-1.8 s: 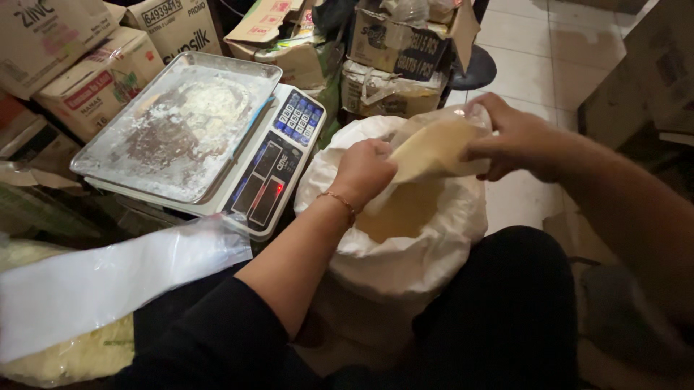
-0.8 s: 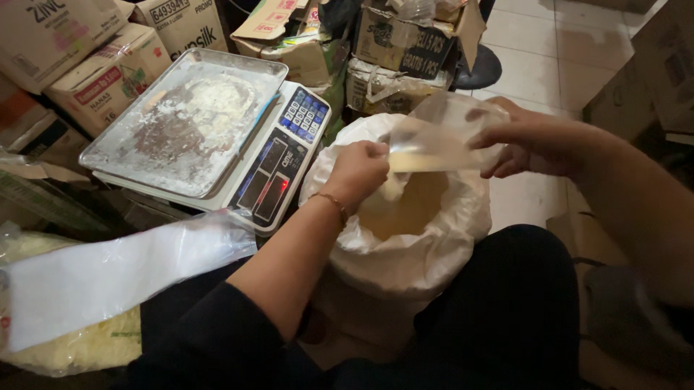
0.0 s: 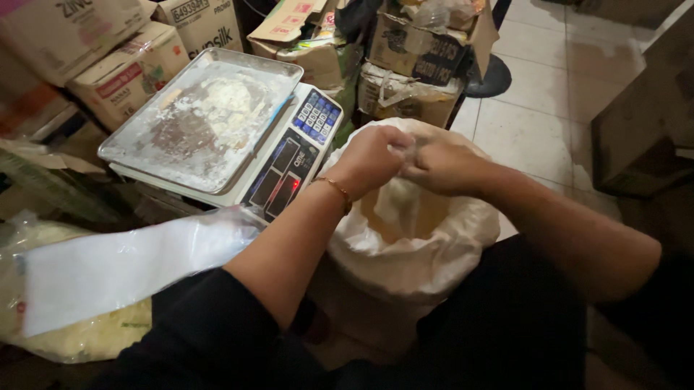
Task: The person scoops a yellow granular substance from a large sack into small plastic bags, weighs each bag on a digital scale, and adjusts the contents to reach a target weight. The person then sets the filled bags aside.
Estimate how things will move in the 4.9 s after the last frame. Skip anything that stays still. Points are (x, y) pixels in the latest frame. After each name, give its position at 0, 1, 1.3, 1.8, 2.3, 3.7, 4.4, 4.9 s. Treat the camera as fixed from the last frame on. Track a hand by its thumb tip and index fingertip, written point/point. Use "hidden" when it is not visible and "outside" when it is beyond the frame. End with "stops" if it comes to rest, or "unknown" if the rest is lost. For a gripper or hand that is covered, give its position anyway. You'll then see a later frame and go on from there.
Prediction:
small clear plastic bag of yellow granules: (398, 197) (379, 144) (262, 85) (215, 123) (225, 125) stops
left hand: (400, 152)/(408, 140) (373, 182)/(387, 168) (349, 205)/(355, 204) (344, 212)/(350, 206) (354, 223)/(355, 218) (354, 246)/(340, 226) (353, 251)/(345, 234) (357, 260)/(350, 232)
right hand: (398, 169)/(407, 177) (366, 72)/(390, 101) outside/(246, 25) (246, 87)/(247, 110) (321, 113)/(315, 120) (391, 255)/(390, 252) (391, 258)/(394, 251) (387, 252)/(393, 242)

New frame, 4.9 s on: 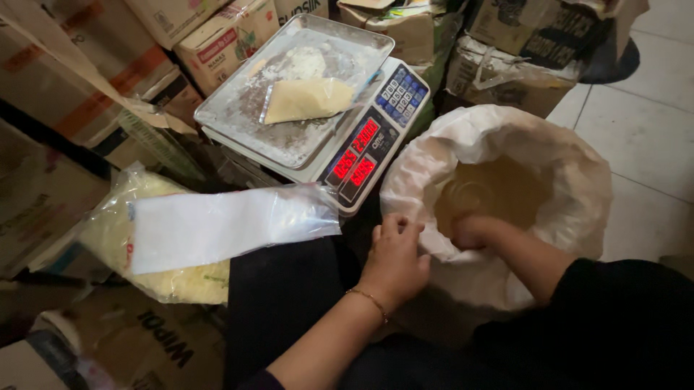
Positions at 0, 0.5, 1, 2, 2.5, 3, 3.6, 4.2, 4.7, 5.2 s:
blue plastic spoon: hidden (475, 202) (417, 83) (355, 101) (343, 87) (381, 98) (510, 172) (516, 193) (464, 110) (378, 94)
left hand: (425, 258)/(422, 228) (430, 226)/(424, 188) (347, 134)/(328, 97) (333, 123)/(304, 85) (388, 153)/(377, 140) (408, 180)/(401, 167) (442, 233)/(442, 223) (443, 241)/(440, 231) (443, 241)/(442, 232) (440, 245)/(438, 236)
right hand: (450, 249)/(457, 239) (505, 204)/(516, 208) (477, 74)/(466, 99) (415, 109)/(400, 126) (407, 87)/(393, 109) (441, 104)/(429, 122) (585, 180)/(567, 195) (580, 201)/(565, 212) (529, 115)/(517, 136) (428, 76)/(423, 100)

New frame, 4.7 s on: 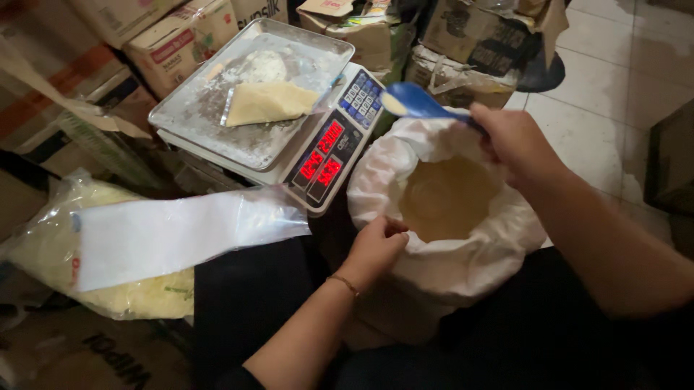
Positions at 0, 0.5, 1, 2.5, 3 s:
blue plastic spoon: (418, 104) (337, 88) (360, 80) (406, 219) (406, 219)
left hand: (406, 234)/(404, 226) (403, 238)/(400, 230) (405, 237)/(404, 230) (392, 230)/(396, 223) (384, 233)/(389, 227)
right hand: (475, 112)/(466, 132) (385, 76)/(381, 99) (429, 72)/(426, 94) (425, 214)/(426, 203) (313, 92)/(319, 96)

